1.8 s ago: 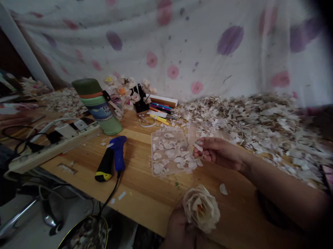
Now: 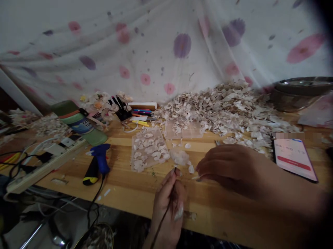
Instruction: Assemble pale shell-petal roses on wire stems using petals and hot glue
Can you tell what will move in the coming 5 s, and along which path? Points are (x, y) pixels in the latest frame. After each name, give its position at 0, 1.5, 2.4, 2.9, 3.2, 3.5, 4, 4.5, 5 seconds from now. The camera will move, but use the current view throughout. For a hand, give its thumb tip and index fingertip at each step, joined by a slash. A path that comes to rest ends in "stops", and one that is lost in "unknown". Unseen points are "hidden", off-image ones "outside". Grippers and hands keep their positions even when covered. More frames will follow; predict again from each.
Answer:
pale shell-petal rose on wire stem: (180, 158) (178, 162) (187, 167) (175, 177) (177, 172) (186, 167) (186, 160) (188, 163) (186, 168)
small white shell petal: (196, 178) (197, 170) (197, 173) (205, 171) (208, 169) (207, 164) (188, 170) (191, 167) (189, 173)
left hand: (175, 172)/(183, 175) (182, 185)/(182, 173) (189, 189)/(189, 183) (173, 181)/(174, 180) (177, 177)/(178, 178) (183, 173)/(184, 172) (180, 170)/(181, 163) (179, 170)/(181, 167) (184, 170)/(182, 174)
right hand: (206, 173)/(199, 179) (202, 166)/(201, 170) (204, 169)/(202, 176) (216, 170)/(212, 176) (221, 169)/(216, 175) (216, 163)/(213, 168) (196, 171)/(193, 176) (194, 166)/(195, 171) (194, 173)/(194, 176)

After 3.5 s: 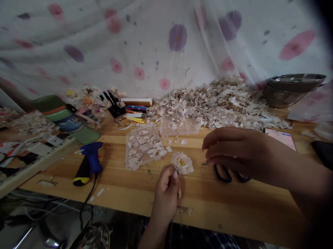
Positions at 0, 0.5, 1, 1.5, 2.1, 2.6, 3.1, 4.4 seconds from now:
pale shell-petal rose on wire stem: (182, 163) (182, 157) (184, 159) (182, 165) (174, 188) (167, 159) (174, 159) (152, 161)
small white shell petal: (203, 160) (185, 167) (187, 163) (185, 169) (201, 154) (186, 163) (178, 165) (171, 168)
left hand: (179, 169)/(180, 168) (177, 166)/(177, 159) (175, 166)/(178, 163) (180, 167)/(178, 171) (173, 178)/(174, 186) (164, 165)/(162, 170) (171, 165)/(169, 168) (145, 171)/(145, 180)
right hand: (213, 159)/(209, 163) (193, 167)/(189, 172) (190, 162)/(191, 167) (191, 169)/(190, 172) (199, 154)/(202, 161) (188, 163)/(191, 169) (180, 167)/(183, 169) (175, 166)/(175, 169)

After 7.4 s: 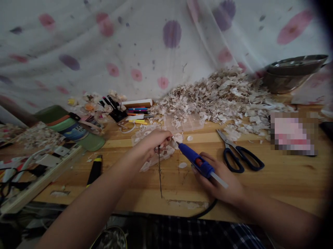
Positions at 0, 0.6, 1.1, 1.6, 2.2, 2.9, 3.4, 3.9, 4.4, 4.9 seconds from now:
pale shell-petal rose on wire stem: (176, 140) (177, 141) (177, 140) (177, 140) (176, 140) (68, 171) outside (69, 187) (156, 151) (165, 147)
blue hot glue gun: (197, 161) (198, 161) (198, 161) (197, 161) (197, 161) (188, 157) (104, 153) (110, 155) stops
left hand: (171, 136)/(168, 140) (172, 136)/(170, 140) (171, 135)/(169, 139) (172, 135)/(170, 139) (171, 135)/(169, 139) (86, 169)/(84, 187) outside (63, 205)/(49, 222) (143, 164)/(142, 170) (157, 158)/(160, 162)
right hand: (196, 170)/(197, 172) (196, 170)/(198, 172) (196, 170)/(197, 172) (197, 170)/(197, 172) (197, 171)/(197, 172) (179, 171)/(178, 169) (98, 162)/(103, 156) (124, 155)/(127, 149) (189, 168)/(184, 161) (186, 169)/(185, 163)

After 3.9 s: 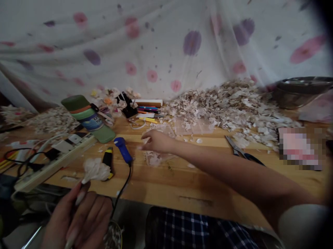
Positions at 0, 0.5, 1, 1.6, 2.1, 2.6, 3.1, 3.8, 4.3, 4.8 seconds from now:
pale shell-petal rose on wire stem: (96, 170) (172, 148) (179, 146) (180, 147) (180, 147) (181, 147) (194, 149) stops
small white shell petal: (191, 165) (191, 165) (193, 164) (189, 165) (191, 164) (194, 162) (202, 150) (200, 151) (201, 151) (203, 152)
left hand: (90, 185)/(80, 199) (158, 159)/(162, 163) (170, 155)/(177, 159) (172, 154)/(178, 158) (170, 155)/(178, 160) (172, 155)/(179, 160) (186, 156)/(192, 161) (187, 158)/(195, 162) (188, 158)/(196, 162) (185, 159)/(194, 162)
right hand: (140, 149)/(142, 143) (199, 169)/(194, 162) (196, 169)/(195, 163) (192, 168)/(191, 166) (191, 171)/(192, 163) (193, 160)/(195, 161) (206, 145)/(208, 150) (204, 146)/(206, 151) (205, 144)/(207, 149) (208, 151)/(207, 151)

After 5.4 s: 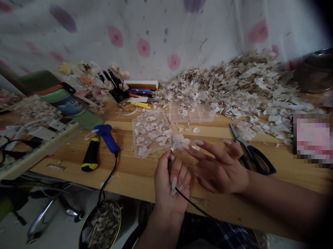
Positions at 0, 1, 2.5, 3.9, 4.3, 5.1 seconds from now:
pale shell-petal rose on wire stem: (180, 142) (182, 143) (188, 144) (189, 143) (189, 142) (191, 142)
left hand: (166, 154)/(173, 161) (171, 154)/(177, 162) (186, 155)/(182, 161) (187, 154)/(183, 158) (191, 156)/(184, 165) (189, 157)/(187, 156)
right hand: (198, 169)/(198, 170) (197, 171)/(194, 169) (207, 200)/(208, 198) (202, 182)/(200, 187) (202, 185)/(201, 187) (203, 189)/(202, 191)

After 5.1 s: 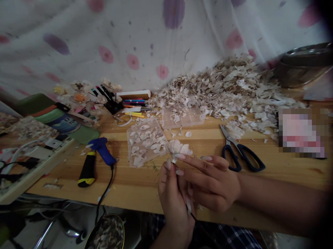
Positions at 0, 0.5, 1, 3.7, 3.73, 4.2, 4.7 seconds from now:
pale shell-petal rose on wire stem: (178, 148) (179, 156) (187, 160) (179, 147) (179, 147) (174, 155) (191, 167)
left hand: (175, 163)/(177, 162) (179, 165)/(183, 178) (186, 165)/(183, 172) unknown
right hand: (192, 193)/(191, 195) (204, 195)/(201, 194) (193, 181)/(187, 164) (191, 192)/(183, 185) (190, 192)/(183, 185) (195, 183)/(192, 175) (188, 190)/(180, 177)

